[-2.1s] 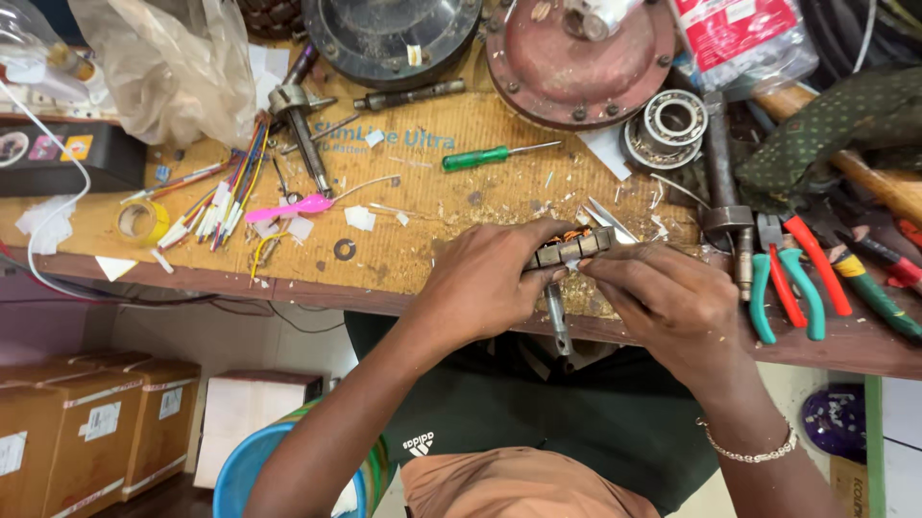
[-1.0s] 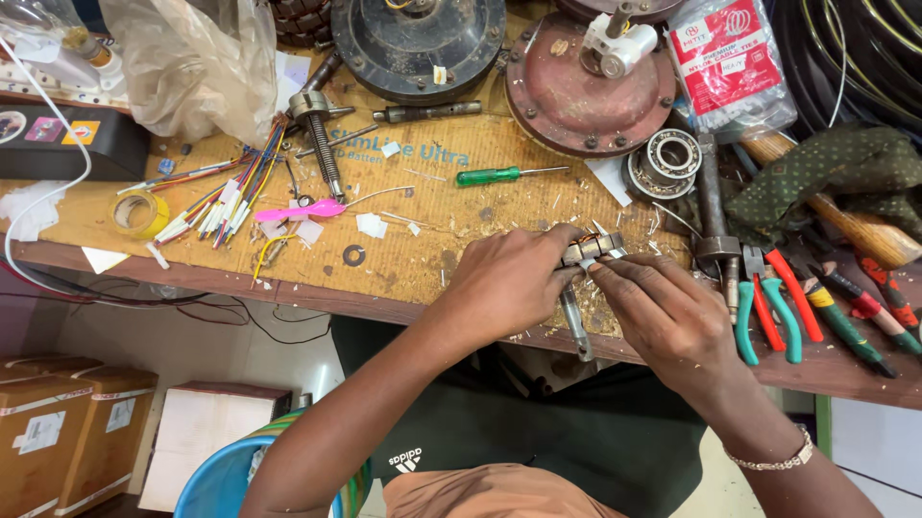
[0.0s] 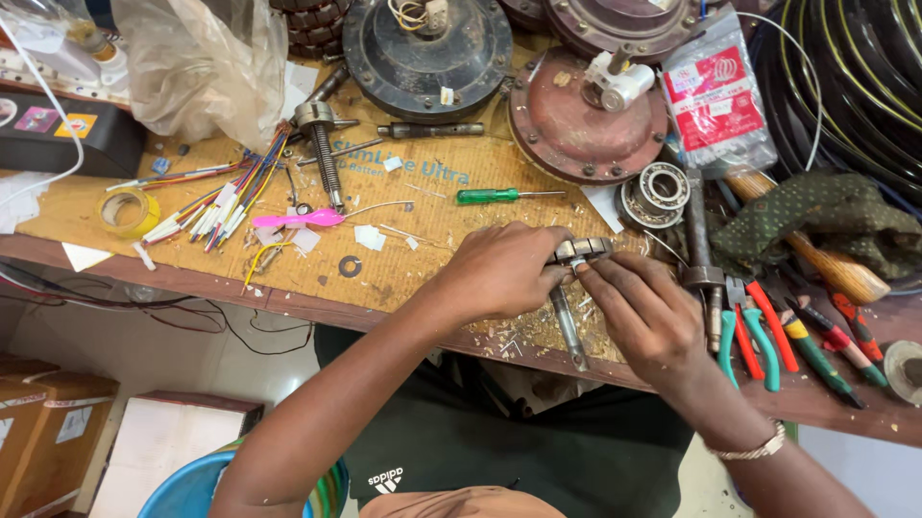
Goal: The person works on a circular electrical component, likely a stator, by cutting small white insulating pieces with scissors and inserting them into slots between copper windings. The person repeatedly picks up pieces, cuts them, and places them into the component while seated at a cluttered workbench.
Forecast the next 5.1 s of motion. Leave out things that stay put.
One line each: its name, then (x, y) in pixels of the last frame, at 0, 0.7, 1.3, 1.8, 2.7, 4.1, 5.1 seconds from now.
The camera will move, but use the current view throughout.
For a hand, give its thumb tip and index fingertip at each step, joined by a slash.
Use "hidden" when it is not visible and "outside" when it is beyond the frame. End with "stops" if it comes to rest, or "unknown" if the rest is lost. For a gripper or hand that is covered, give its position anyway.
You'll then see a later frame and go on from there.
copper-wound stator with shaft: (571, 252) (564, 257) (548, 283) (552, 291) (548, 292) (554, 311) (550, 308)
small white insulating piece: (578, 263) (568, 269) (555, 297) (552, 306) (551, 307) hidden hidden
left hand: (564, 275)/(563, 256) (553, 280)/(562, 248) (550, 329)/(551, 250) (547, 316)/(542, 267) (550, 309)/(544, 262) (558, 327)/(545, 287) (545, 341)/(544, 309)
right hand: (605, 288)/(586, 261) (595, 282)/(576, 265) (566, 303)/(580, 247) (575, 315)/(569, 261) (562, 315)/(574, 263) (567, 316)/(582, 278) (589, 334)/(580, 299)

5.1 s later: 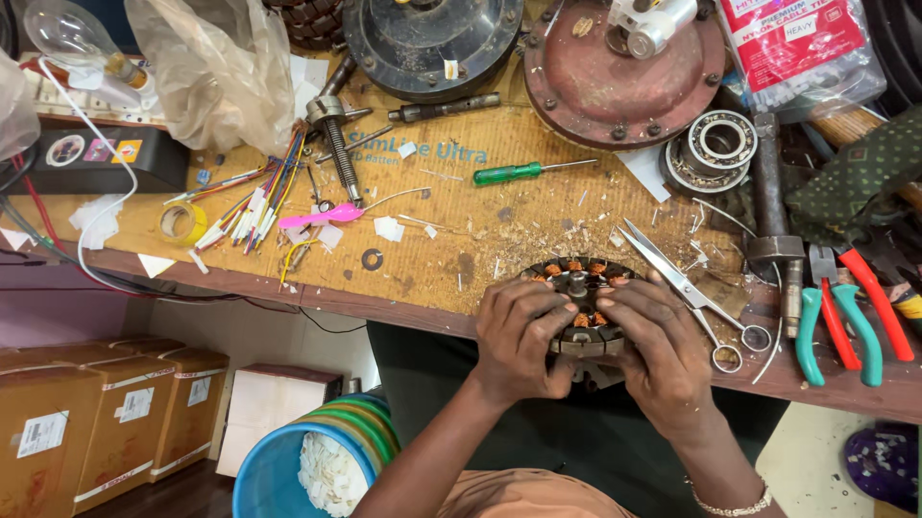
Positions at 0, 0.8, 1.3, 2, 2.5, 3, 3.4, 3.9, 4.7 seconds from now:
copper-wound stator with shaft: (579, 305) (590, 314) (603, 318) (604, 282) (589, 263) (593, 264) (585, 268) (576, 251) (576, 264)
left hand: (577, 340)/(569, 308) (587, 355)/(587, 311) (582, 346)/(603, 314) (556, 288)/(581, 246) (529, 281)/(562, 238) (557, 288)/(597, 227) (559, 281)/(594, 245) (560, 279)/(596, 245) (397, 281)/(390, 245)
right hand: (627, 329)/(609, 295) (620, 337)/(623, 285) (626, 331)/(627, 283) (623, 286)/(632, 243) (618, 315)/(632, 285) (610, 322)/(611, 282) (631, 299)/(611, 288) (632, 291)/(615, 286) (755, 377)/(778, 343)

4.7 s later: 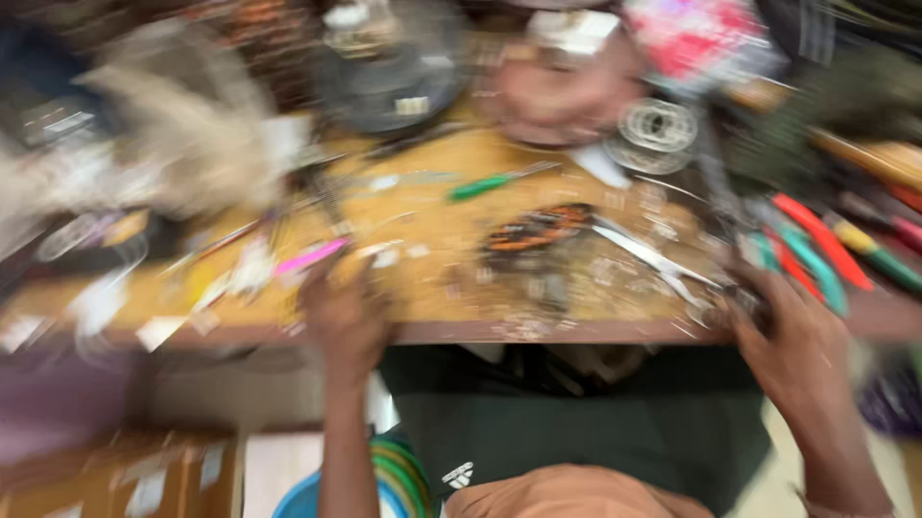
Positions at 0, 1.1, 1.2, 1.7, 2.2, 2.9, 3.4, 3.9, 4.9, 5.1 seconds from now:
steel scissors: (666, 269) (667, 243) (673, 242) (673, 270) hidden hidden (641, 389) (607, 397) (610, 391) (610, 389)
small white insulating piece: hidden hidden hidden hidden hidden (347, 305) (442, 356) (572, 340) stops
left hand: (378, 287)/(364, 254) (360, 288)/(334, 263) (357, 294)/(331, 265) (357, 302)/(326, 267) (350, 293)/(328, 257) (350, 331)/(341, 313) (434, 355)/(427, 345) (565, 337)/(565, 331) stops
right hand: (727, 300)/(739, 264) (699, 316)/(704, 276) (701, 317)/(706, 275) (707, 335)/(717, 279) (686, 341)/(690, 298) (690, 347)/(692, 319) (620, 429)/(614, 405) (625, 484)/(594, 436) (637, 484)/(600, 426) (638, 481)/(603, 427)

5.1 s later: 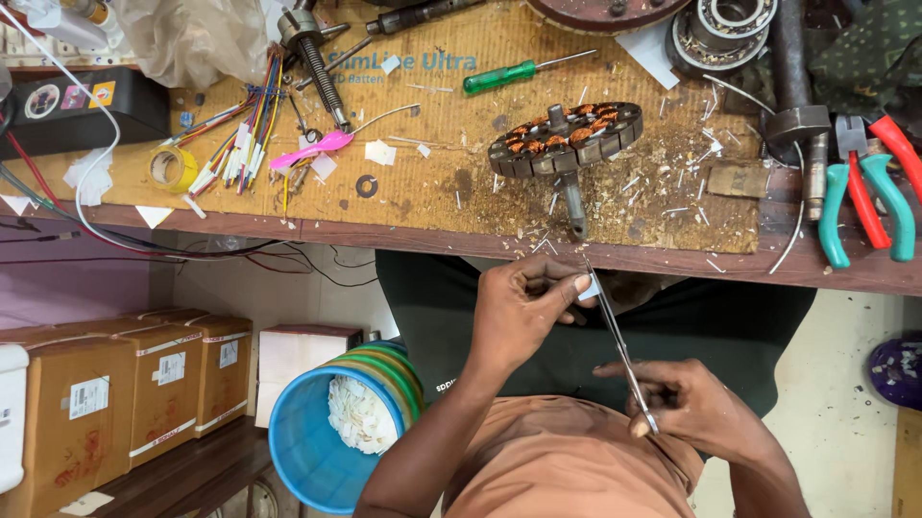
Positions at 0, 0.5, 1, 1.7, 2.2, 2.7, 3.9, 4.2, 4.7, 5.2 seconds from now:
steel scissors: (618, 341) (631, 337) (717, 183) stops
small white insulating piece: (588, 288) (580, 276) (575, 296) (588, 284) (607, 298) (623, 311) (635, 293) (627, 297) (606, 316) (602, 311)
left hand: (582, 280)/(584, 279) (575, 271)/(577, 264) (567, 301)/(565, 283) (573, 283)/(577, 277) (585, 303)/(591, 288) (612, 313)/(618, 300) (620, 301)/(618, 283) (607, 308)/(612, 295) (594, 324)/(592, 317) (592, 316)/(583, 309)
right hand: (629, 434)/(603, 376) (640, 411)/(627, 365) (742, 264)/(778, 231) (613, 300)/(615, 272) (616, 305)/(627, 292) (649, 319)/(646, 307) (633, 297)/(648, 271) (632, 292)/(644, 283) (607, 320)/(629, 313) (616, 316)/(619, 300)

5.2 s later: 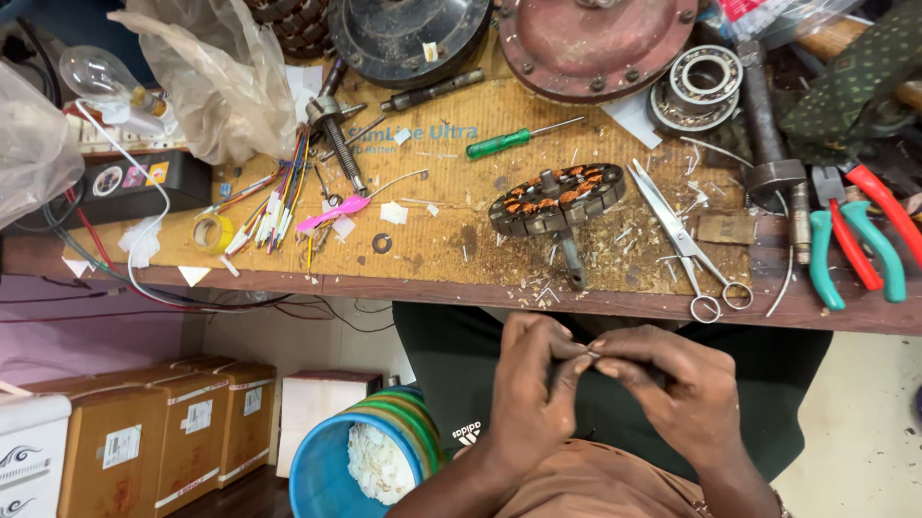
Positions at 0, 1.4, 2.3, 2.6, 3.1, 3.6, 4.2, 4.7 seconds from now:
copper-wound stator with shaft: (556, 201) (556, 201) (568, 200) (569, 193) (566, 185) (567, 195) (561, 202) (566, 205)
small white insulating piece: (592, 354) (590, 373) (646, 259) (583, 232) (578, 232) (595, 199) (590, 208) (574, 214)
left hand: (583, 358)/(573, 352) (583, 381)/(581, 361) (558, 222)/(571, 176) (566, 220)/(569, 168) (568, 212)/(573, 154) (576, 216)/(575, 171) (573, 231)/(581, 177) (565, 230)/(574, 183)
right hand: (606, 359)/(608, 343) (597, 369)/(599, 373) (649, 259)/(658, 251) (597, 232)/(601, 229) (590, 229)/(599, 221) (608, 196)/(616, 192) (603, 215)/(604, 199) (597, 216)/(593, 206)

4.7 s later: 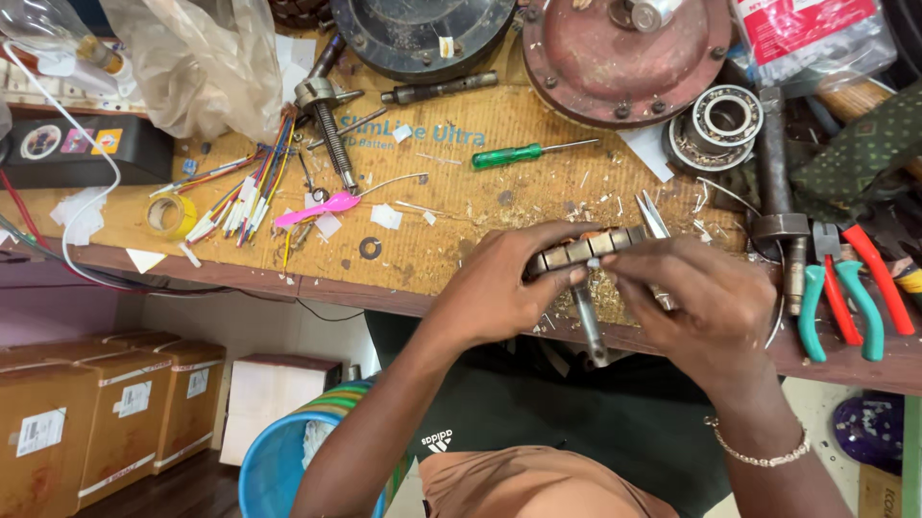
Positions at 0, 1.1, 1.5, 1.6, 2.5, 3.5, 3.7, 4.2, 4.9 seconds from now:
copper-wound stator with shaft: (582, 250) (590, 242) (587, 241) (589, 242) (582, 233) (569, 257) (574, 261) (567, 269) (567, 271)
small white insulating piece: (594, 263) (599, 257) (593, 258) (593, 257) hidden hidden (574, 279) (571, 289) (572, 287)
left hand: (578, 277)/(591, 227) (588, 265)/(586, 222) (582, 266)/(578, 229) (584, 266)/(578, 223) (580, 260)/(578, 241) (563, 287)/(576, 251) (559, 297)/(578, 241) (572, 298)/(553, 248) (578, 291)/(543, 259)
right hand: (615, 269)/(617, 260) (622, 275)/(608, 258) (610, 273)/(602, 258) (609, 272)/(602, 259) (632, 293)/(599, 251) (589, 288)/(575, 270) (590, 292)/(608, 241) (582, 295)/(592, 234) (584, 290)/(587, 243)

